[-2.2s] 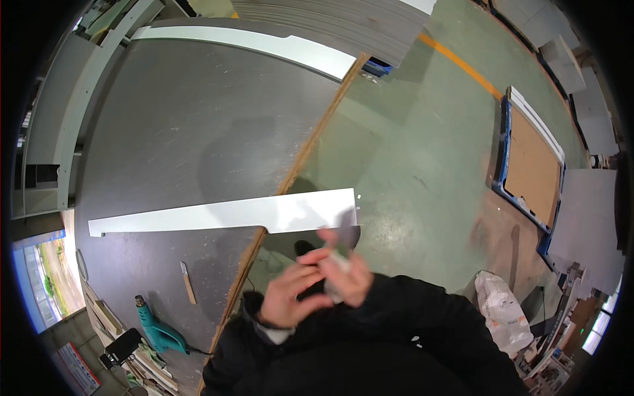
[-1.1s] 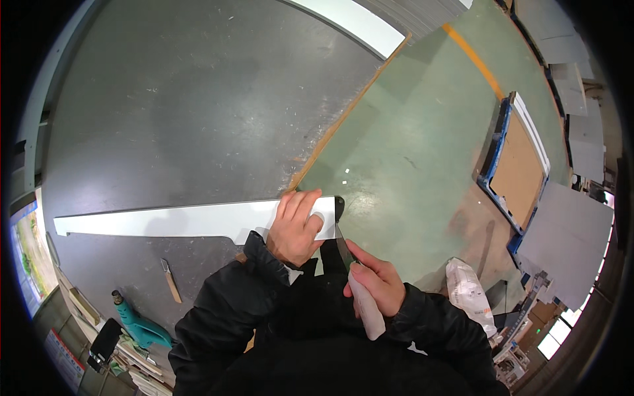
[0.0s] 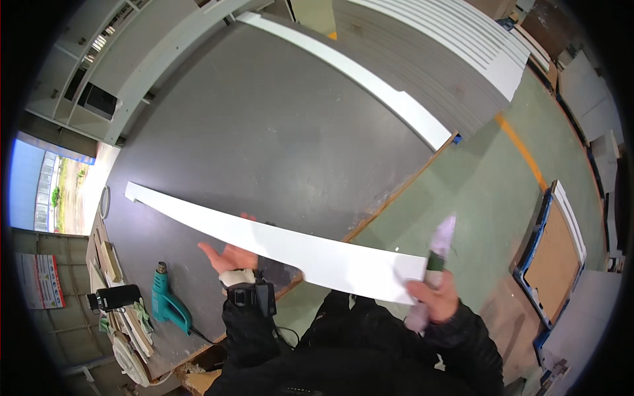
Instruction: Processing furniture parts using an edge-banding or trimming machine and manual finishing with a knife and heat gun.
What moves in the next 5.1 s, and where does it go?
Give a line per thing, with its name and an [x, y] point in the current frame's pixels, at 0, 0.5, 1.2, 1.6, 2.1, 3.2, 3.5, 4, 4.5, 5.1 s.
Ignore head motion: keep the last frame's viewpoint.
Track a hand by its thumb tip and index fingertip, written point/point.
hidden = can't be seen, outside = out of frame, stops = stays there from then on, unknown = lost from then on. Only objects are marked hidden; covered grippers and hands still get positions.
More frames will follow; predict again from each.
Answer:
long white notched furniture panel: [266, 241] [222, 53] [328, 217] [250, 219] [269, 235] [252, 234] [250, 234] [248, 232] [254, 235] [230, 228]
trimming knife with pale wrapped handle: [433, 272] [448, 263] [436, 312] [416, 300] [380, 298] [410, 264] [403, 251] [362, 237] [408, 250] [347, 229]
left hand: [205, 238]/[227, 231] [251, 87]/[256, 33] [220, 227]/[217, 207] [336, 253]/[333, 225] [350, 277]/[357, 253] [307, 258]/[285, 240] [310, 262]/[277, 248] [317, 265]/[285, 248] [314, 263]/[280, 248] [322, 262]/[289, 247]
right hand: [406, 284]/[407, 268] [429, 261]/[435, 254] [430, 307]/[432, 304] [416, 303]/[415, 289] [378, 289]/[378, 278] [415, 275]/[411, 256] [405, 263]/[398, 245] [379, 248]/[367, 231] [412, 263]/[403, 245] [358, 240]/[344, 225]

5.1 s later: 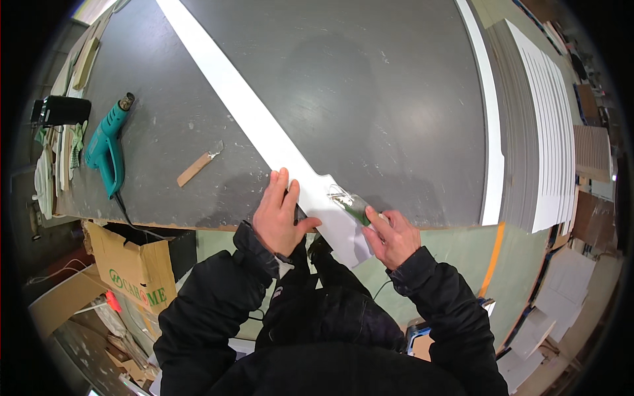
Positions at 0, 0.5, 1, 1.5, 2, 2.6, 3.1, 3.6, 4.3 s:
long white notched furniture panel: [248, 111] [251, 110] [257, 107] [270, 99] [305, 163] [330, 195] [319, 177] [319, 140] [324, 174]
trimming knife with pale wrapped handle: [367, 216] [374, 174] [336, 163] [289, 97] [394, 278] [415, 292] [388, 219] [291, 79] [305, 144]
long curly edge-banding shaving: hidden hidden hidden hidden hidden [384, 239] [389, 199] [289, 43] [297, 85]
left hand: [315, 224]/[295, 184] [319, 228]/[299, 190] [322, 230]/[303, 197] [326, 233]/[312, 199] [295, 198]/[296, 176] [302, 152]/[286, 114] [307, 161]/[292, 124] [304, 171]/[309, 142] [233, 96]/[233, 74]
right hand: [367, 234]/[369, 211] [378, 187]/[365, 169] [340, 177]/[331, 155] [294, 111]/[294, 89] [392, 291]/[398, 268] [406, 302]/[417, 286] [387, 234]/[390, 214] [292, 91]/[294, 75] [301, 161]/[305, 122]

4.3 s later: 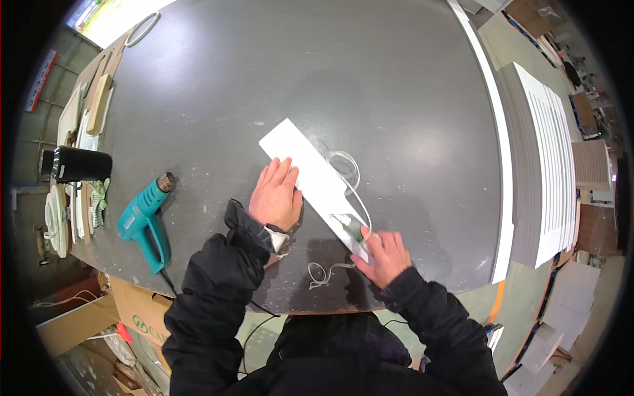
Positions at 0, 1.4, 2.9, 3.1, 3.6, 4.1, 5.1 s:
long white notched furniture panel: [361, 243] [376, 258] [326, 228] [326, 228] [307, 221] [344, 216] [326, 198]
trimming knife with pale wrapped handle: [363, 241] [412, 245] [474, 356] [456, 361] [424, 339] [410, 344] [422, 348]
long curly edge-banding shaving: [347, 173] [438, 180] [481, 286] [462, 293] hidden hidden hidden
left hand: [294, 194]/[293, 170] [324, 219]/[323, 181] [377, 291]/[392, 275] [398, 345]/[392, 339] [371, 328]/[371, 320] [383, 331]/[379, 322] [377, 322]/[377, 314]
right hand: [358, 253]/[364, 222] [403, 234]/[409, 210] [476, 350]/[486, 341] [453, 357]/[459, 347] [422, 348]/[419, 325] [403, 351]/[404, 330] [415, 351]/[418, 333]

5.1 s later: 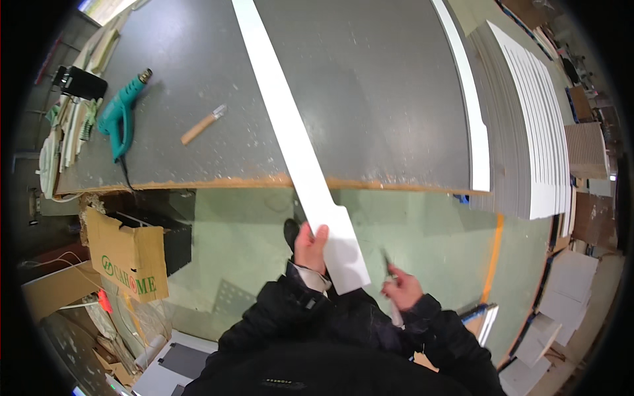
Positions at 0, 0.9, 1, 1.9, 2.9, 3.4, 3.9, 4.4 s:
long white notched furniture panel: [285, 121] outside [418, 36] [285, 127] [255, 139] [254, 134] [273, 134] [278, 127]
trimming knife with pale wrapped handle: [391, 285] [420, 279] [403, 283] [374, 302] [403, 265] [397, 230] [383, 175] [374, 163]
coiled edge-banding shaving: hidden hidden hidden hidden hidden hidden [352, 153] [327, 151]
left hand: [324, 227]/[325, 221] [509, 52]/[505, 31] [455, 78]/[469, 61] [283, 98]/[284, 74] [297, 156]/[276, 119] [303, 160]/[281, 123] [306, 174]/[293, 127] [311, 179]/[292, 130]
right hand: [382, 286]/[386, 266] [415, 278]/[426, 266] [395, 287]/[404, 273] [369, 311]/[376, 291] [395, 274]/[408, 254] [392, 244]/[397, 222] [386, 189]/[379, 167] [377, 177]/[365, 158]

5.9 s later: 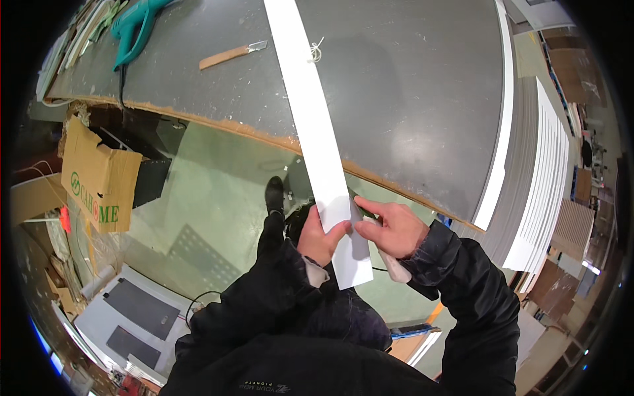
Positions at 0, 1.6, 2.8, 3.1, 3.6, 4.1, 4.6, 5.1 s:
long white notched furniture panel: [305, 94] [312, 105] [301, 99] [329, 102] [353, 166] [354, 154] [344, 109] [322, 78]
trimming knife with pale wrapped handle: [375, 233] [381, 231] [367, 287] [412, 324] [405, 271] [410, 248] [383, 145] [329, 33]
coiled edge-banding shaving: [314, 51] [314, 51] [323, 46] [349, 52] [393, 221] [395, 227] [373, 105] [321, 1]
left hand: [345, 225]/[332, 203] [345, 222]/[339, 207] [339, 209]/[333, 193] [365, 205]/[363, 195] [329, 106]/[321, 69] [330, 115]/[330, 78] [328, 127]/[336, 93] [332, 126]/[341, 111]
right hand: [359, 229]/[363, 202] [372, 235]/[370, 209] [362, 290]/[372, 262] [394, 328]/[408, 313] [394, 283]/[407, 265] [402, 258]/[412, 240] [378, 157]/[384, 136] [327, 37]/[335, 28]

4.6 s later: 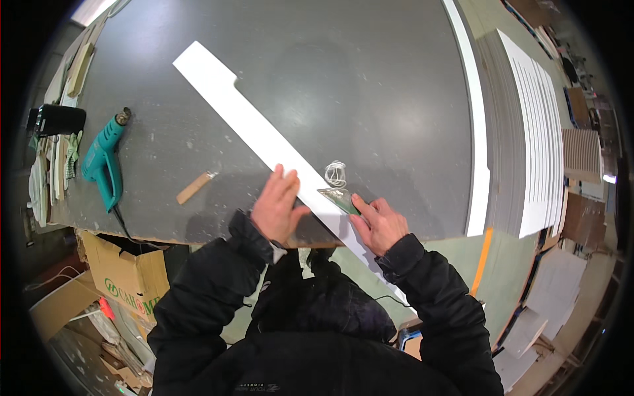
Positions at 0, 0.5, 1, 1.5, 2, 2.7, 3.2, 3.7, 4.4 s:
long white notched furniture panel: [312, 190] [283, 161] [281, 151] [290, 145] [310, 184] [324, 205] [315, 199] [304, 185] [294, 178]
trimming knife with pale wrapped handle: [357, 208] [271, 116] [266, 95] [232, 30] [335, 160] [332, 180] [330, 181] [314, 193] [288, 198]
coiled edge-banding shaving: [336, 174] [249, 83] [251, 68] [218, 17] [222, 20] stops
left hand: [304, 210]/[299, 180] [307, 209]/[309, 194] [305, 210]/[310, 190] [306, 209]/[311, 194] [289, 192]/[288, 148] [288, 200]/[293, 168] [288, 197]/[292, 169] [276, 187]/[282, 157] [279, 181]/[285, 163]
right hand: [355, 221]/[356, 199] [270, 123]/[274, 106] [263, 106]/[268, 91] [224, 35]/[234, 28] [322, 143]/[325, 132] [319, 179]/[322, 160] [315, 181]/[322, 160] [301, 173]/[320, 167] [280, 172]/[300, 182]

